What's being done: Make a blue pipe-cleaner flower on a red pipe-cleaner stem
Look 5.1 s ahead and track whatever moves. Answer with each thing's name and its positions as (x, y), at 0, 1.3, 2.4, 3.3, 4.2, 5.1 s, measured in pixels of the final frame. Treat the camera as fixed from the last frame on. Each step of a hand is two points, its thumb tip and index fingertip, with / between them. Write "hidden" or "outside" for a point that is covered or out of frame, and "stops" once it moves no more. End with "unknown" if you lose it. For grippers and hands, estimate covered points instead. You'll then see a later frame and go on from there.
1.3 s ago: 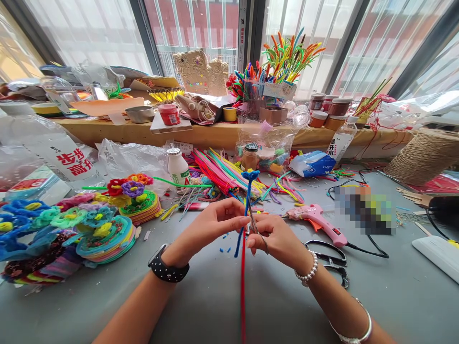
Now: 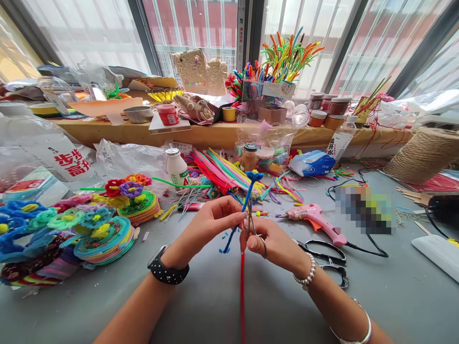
left hand: (246, 216)/(239, 219) (248, 218)/(240, 224) (251, 220)/(242, 226) (253, 225)/(246, 230) (251, 221)/(244, 227) (251, 218)/(244, 223)
right hand: (248, 243)/(245, 253) (240, 234)/(255, 260) (242, 229)/(256, 255) (247, 234)/(247, 251) (243, 227)/(254, 253) (249, 228)/(253, 252)

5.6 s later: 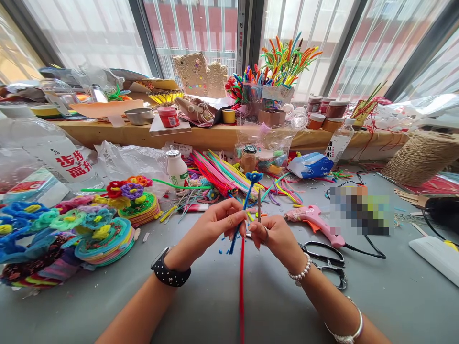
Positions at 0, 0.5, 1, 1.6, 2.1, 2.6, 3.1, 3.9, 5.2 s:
blue pipe-cleaner flower: (247, 200) (231, 190) (228, 189) (225, 189) (227, 190) (218, 186) (220, 185) (221, 186) (227, 187)
small metal scissors: (259, 219) (266, 214) (258, 219) (241, 250) (239, 251) (240, 245) (240, 244) (239, 249) (239, 249)
left hand: (246, 214)/(242, 222) (235, 199)/(234, 204) (234, 202)/(233, 200) (228, 198)/(229, 196) (229, 198)/(231, 196) (220, 193)/(219, 190) (224, 195)/(222, 191) (225, 195)/(223, 192) (232, 199)/(230, 198)
right hand: (247, 224)/(257, 251) (243, 224)/(240, 227) (245, 226)/(237, 245) (239, 272)/(233, 276) (237, 274)/(235, 281) (230, 269)/(242, 281) (235, 263)/(235, 278) (230, 272)/(242, 288) (230, 275)/(236, 289)

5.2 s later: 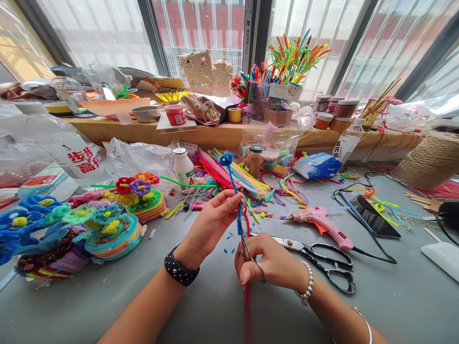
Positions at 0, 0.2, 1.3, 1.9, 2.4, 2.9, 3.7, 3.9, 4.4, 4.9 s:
left hand: (239, 197)/(237, 197) (235, 195)/(233, 194) (234, 195)/(233, 192) (233, 195)/(232, 192) (242, 200)/(241, 200) (238, 197)/(240, 198) (233, 194)/(234, 195) (231, 193)/(234, 194) (241, 200)/(244, 206) (239, 199)/(239, 206)
right hand: (238, 274)/(242, 288) (236, 269)/(247, 286) (238, 264)/(242, 292) (234, 258)/(249, 292) (246, 266)/(238, 292) (232, 263)/(241, 285) (231, 260)/(247, 286) (235, 256)/(248, 286) (242, 270)/(232, 276) (236, 265)/(242, 283)

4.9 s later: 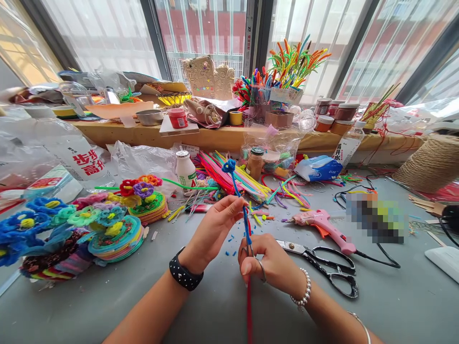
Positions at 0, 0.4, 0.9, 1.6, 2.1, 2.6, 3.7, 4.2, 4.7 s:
small metal scissors: (250, 249) (249, 244) (248, 247) (251, 249) (251, 247) (251, 247) (263, 225) (276, 218) (276, 218)
left hand: (241, 202)/(242, 208) (239, 200)/(239, 203) (244, 203)/(245, 209) (244, 202)/(244, 209) (245, 203)/(245, 209) (243, 202)/(243, 207) (237, 197)/(237, 200) (246, 204)/(246, 207) (244, 204)/(247, 206)
right hand: (239, 268)/(245, 286) (238, 264)/(250, 287) (256, 272)/(238, 286) (249, 268)/(250, 288) (259, 264)/(247, 293) (246, 266)/(248, 289) (257, 245)/(244, 260) (251, 231)/(256, 245) (251, 234)/(258, 247)

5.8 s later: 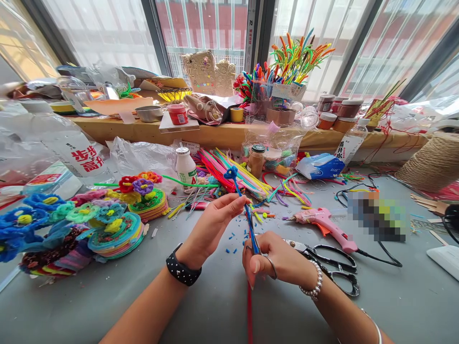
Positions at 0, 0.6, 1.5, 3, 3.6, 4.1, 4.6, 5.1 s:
blue pipe-cleaner flower: (241, 197) (242, 197) (241, 197) (244, 199) (242, 198) (234, 192) (246, 197) (273, 206)
small metal scissors: (254, 245) (255, 248) (255, 246) (257, 245) (256, 242) (254, 240) (287, 210) (299, 204)
left hand: (245, 200)/(247, 203) (246, 200)/(249, 202) (245, 200)/(249, 200) (249, 203)/(251, 206) (247, 202)/(250, 203) (237, 194)/(240, 195) (249, 205)/(251, 211) (253, 215)/(245, 230)
right hand: (249, 263)/(252, 287) (260, 261)/(254, 300) (263, 255)/(256, 294) (254, 255)/(261, 291) (251, 248)/(267, 289) (246, 258)/(258, 296) (265, 224)/(256, 218) (277, 202)/(275, 208)

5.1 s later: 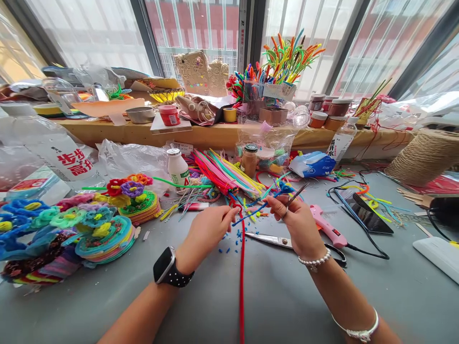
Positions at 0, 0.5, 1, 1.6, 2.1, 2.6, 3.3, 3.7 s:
blue pipe-cleaner flower: (264, 205) (275, 198) (281, 195) (276, 197) (270, 202) (272, 199) (274, 199) (277, 197)
small metal scissors: (289, 203) (298, 199) (306, 199) (294, 202) (288, 206) (293, 211) (300, 213) (299, 210)
red pipe cleaner: (242, 274) (233, 268) (204, 229) (202, 204) (195, 207) stops
blue fuzz clippings: (230, 247) (230, 247) (230, 247) (230, 247) (238, 242) (241, 240) (244, 238) hidden
left hand: (244, 215)/(238, 230) (237, 240)/(231, 248) (233, 216)/(230, 229) (215, 205)/(213, 202) (242, 234)/(253, 234) unknown
right hand: (267, 201)/(266, 208) (275, 196)/(276, 200) (283, 192)/(281, 195) (279, 195)/(276, 198) (270, 200)/(268, 208) (270, 200)/(267, 204) (277, 198)/(272, 201) (279, 194)/(277, 202)

